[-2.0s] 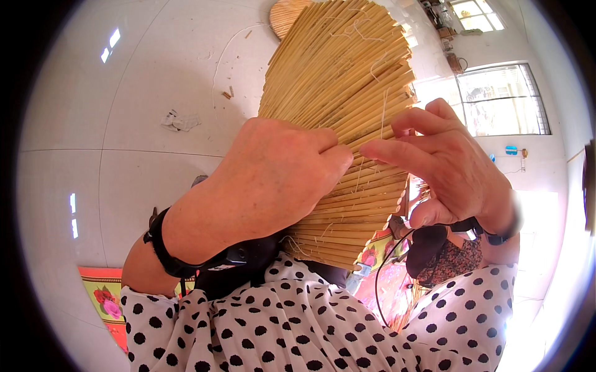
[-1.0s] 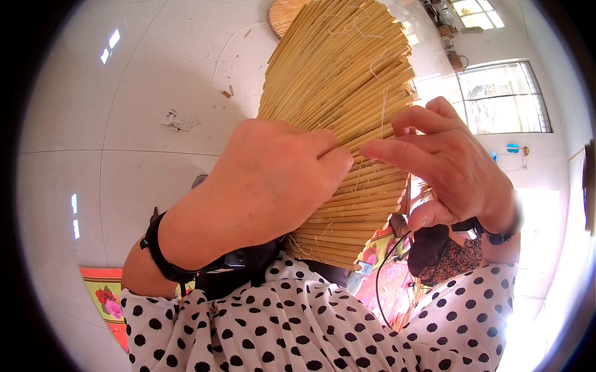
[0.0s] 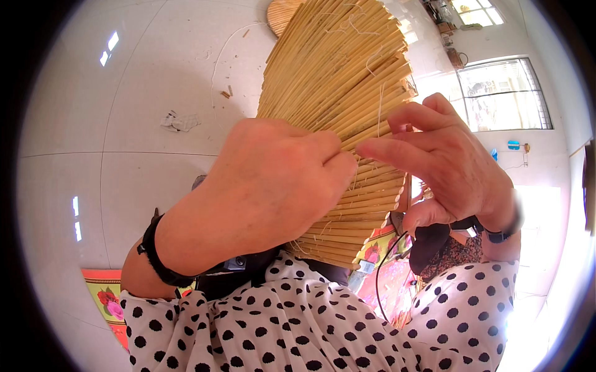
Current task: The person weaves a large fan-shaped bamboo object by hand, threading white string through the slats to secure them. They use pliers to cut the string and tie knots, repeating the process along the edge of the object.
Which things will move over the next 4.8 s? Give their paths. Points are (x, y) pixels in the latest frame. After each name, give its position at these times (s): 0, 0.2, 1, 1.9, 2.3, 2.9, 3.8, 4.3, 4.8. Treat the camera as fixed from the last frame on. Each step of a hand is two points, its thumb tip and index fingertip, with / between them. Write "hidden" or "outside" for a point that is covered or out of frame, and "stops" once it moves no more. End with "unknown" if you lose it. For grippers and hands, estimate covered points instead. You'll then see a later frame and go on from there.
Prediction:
round bamboo slat panel: (337, 112) (337, 112) (337, 112) (335, 112) (335, 112) (337, 113) (353, 122) (364, 133) (349, 122)
white string with needle: (357, 173) (357, 173) hidden hidden hidden hidden (339, 167) (311, 172) hidden
left hand: (316, 174)/(331, 163) (316, 172)/(331, 164) (322, 179)/(332, 167) (320, 181)/(332, 167) (321, 181)/(333, 167) (320, 181)/(334, 166) (297, 167)/(308, 164) (289, 157)/(308, 158) (257, 166)/(269, 164)
right hand: (395, 245)/(371, 142) (395, 245)/(372, 142) (392, 244)/(374, 148) (386, 246)/(367, 148) (386, 245)/(366, 147) (387, 247)/(366, 147) (388, 205)/(396, 192) (350, 196)/(362, 181) (340, 203)/(349, 178)

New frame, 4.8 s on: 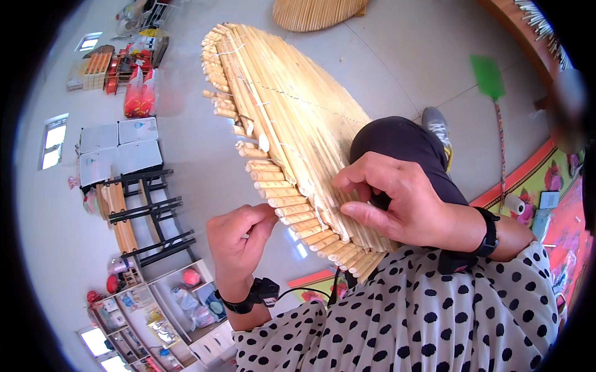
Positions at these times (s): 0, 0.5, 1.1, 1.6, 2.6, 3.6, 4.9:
round bamboo slat panel: (293, 144) (295, 134) (292, 135) (296, 136) (292, 130) (292, 131) (283, 147)
left hand: (270, 217)/(269, 216) (269, 225)/(267, 217) (259, 228)/(260, 212) (257, 229)/(258, 218) (258, 220)/(259, 204) (272, 215)/(270, 195) (262, 232)/(261, 213)
right hand: (345, 212)/(342, 184) (331, 204)/(315, 166) (333, 215)/(315, 176) (333, 215)/(319, 175) (326, 222)/(304, 173) (324, 223)/(302, 174) (308, 232)/(316, 208)

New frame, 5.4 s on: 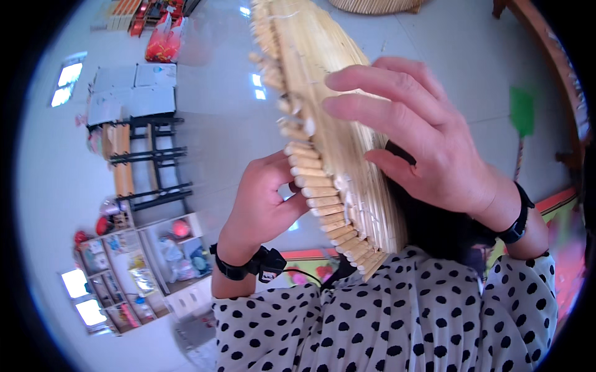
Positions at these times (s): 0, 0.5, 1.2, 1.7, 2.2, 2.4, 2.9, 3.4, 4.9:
round bamboo slat panel: (331, 139) (322, 102) (313, 113) (307, 117) (335, 127) (347, 119) (324, 130) (320, 129) (324, 133)
dark metal pliers: hidden hidden (319, 216) (319, 216) (319, 216) (319, 216) (332, 210) (247, 191) (333, 196)
white string with needle: hidden (422, 155) (438, 162) (421, 164) (392, 165) (392, 165) (392, 165) (392, 165) (380, 166)
left hand: (316, 193)/(324, 170) (359, 174)/(351, 169) (369, 180)/(351, 177) (344, 178)/(332, 179) (293, 138)/(292, 136) (329, 200)/(325, 198) (344, 218)/(339, 218) (281, 184)/(294, 189) (396, 214)/(390, 199)
right hand: (377, 145)/(341, 111) (391, 144)/(354, 133) (387, 158)/(365, 156) (388, 159)/(367, 157) (424, 150)/(388, 134) (448, 143)/(411, 123) (388, 161)/(372, 155) (386, 163)/(367, 159) (385, 170)/(362, 153)

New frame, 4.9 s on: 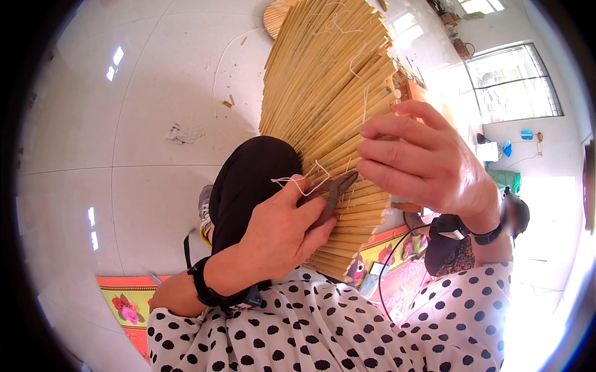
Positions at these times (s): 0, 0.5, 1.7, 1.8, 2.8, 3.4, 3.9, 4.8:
dark metal pliers: (331, 193) (320, 194) (258, 188) (246, 189) (169, 219) stops
white string with needle: (305, 181) (300, 181) (298, 136) (289, 138) (298, 189) (363, 196) (338, 183) (338, 184)
left hand: (328, 226)/(321, 212) (312, 226)/(304, 215) (257, 220)/(240, 214) (242, 219)/(227, 213) (169, 152)/(168, 144) (314, 204)/(329, 191) (299, 192)/(305, 183) (288, 210)/(309, 186)
right hand: (382, 178)/(373, 160) (378, 171)/(376, 164) (410, 131)/(405, 125) (413, 126)/(408, 120) (406, 191)/(399, 183) (387, 196)/(386, 182) (420, 157)/(410, 147) (397, 183)/(396, 160)

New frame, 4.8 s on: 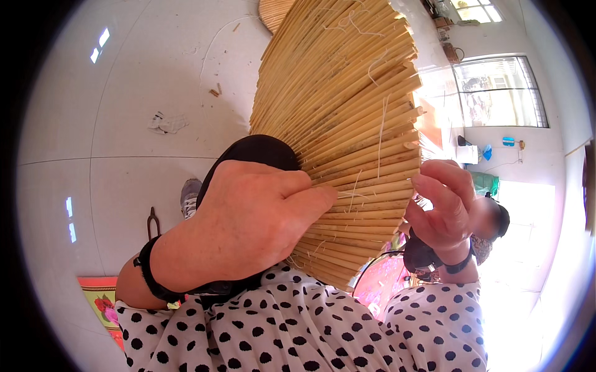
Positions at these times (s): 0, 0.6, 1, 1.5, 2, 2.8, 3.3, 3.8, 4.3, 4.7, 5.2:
round bamboo slat panel: (340, 130) (343, 129) (345, 127) (346, 128) (345, 129) (345, 130) (346, 131) (347, 131) (344, 138) (312, 138) (284, 117)
white string with needle: (348, 194) (351, 195) (355, 195) (354, 194) (354, 195) (354, 195) (354, 196) (357, 197) (346, 193) (318, 190) hidden
left hand: (298, 220)/(322, 197) (303, 216)/(314, 200) (305, 212)/(308, 202) (304, 214)/(317, 196) (305, 212)/(316, 194) (302, 208)/(322, 191) (299, 208)/(328, 190) (301, 215)/(323, 198) (301, 197)/(326, 186) (287, 191)/(318, 183) (257, 197)/(284, 194)
right hand: (401, 194)/(411, 176) (397, 188)/(406, 173) (399, 191)/(408, 176) (396, 191)/(407, 175) (395, 190)/(408, 175) (392, 185)/(406, 176) (391, 187)/(405, 176) (396, 192)/(408, 175) (389, 186)/(405, 166) (345, 214)/(355, 178) (336, 209)/(348, 167)

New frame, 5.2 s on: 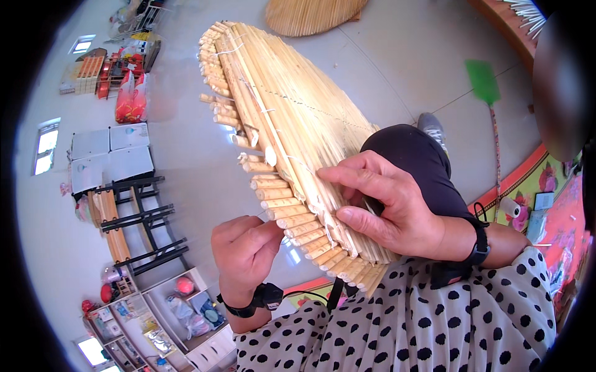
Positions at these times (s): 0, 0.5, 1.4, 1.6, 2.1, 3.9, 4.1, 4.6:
left hand: (279, 229)/(280, 226) (268, 239)/(270, 236) (273, 252)/(278, 230) (278, 253)/(284, 228) (255, 253)/(268, 235) (268, 229)/(271, 212) (265, 234)/(271, 215) (265, 237)/(275, 212)
right hand: (338, 215)/(323, 175) (332, 228)/(313, 180) (329, 238)/(307, 190) stops

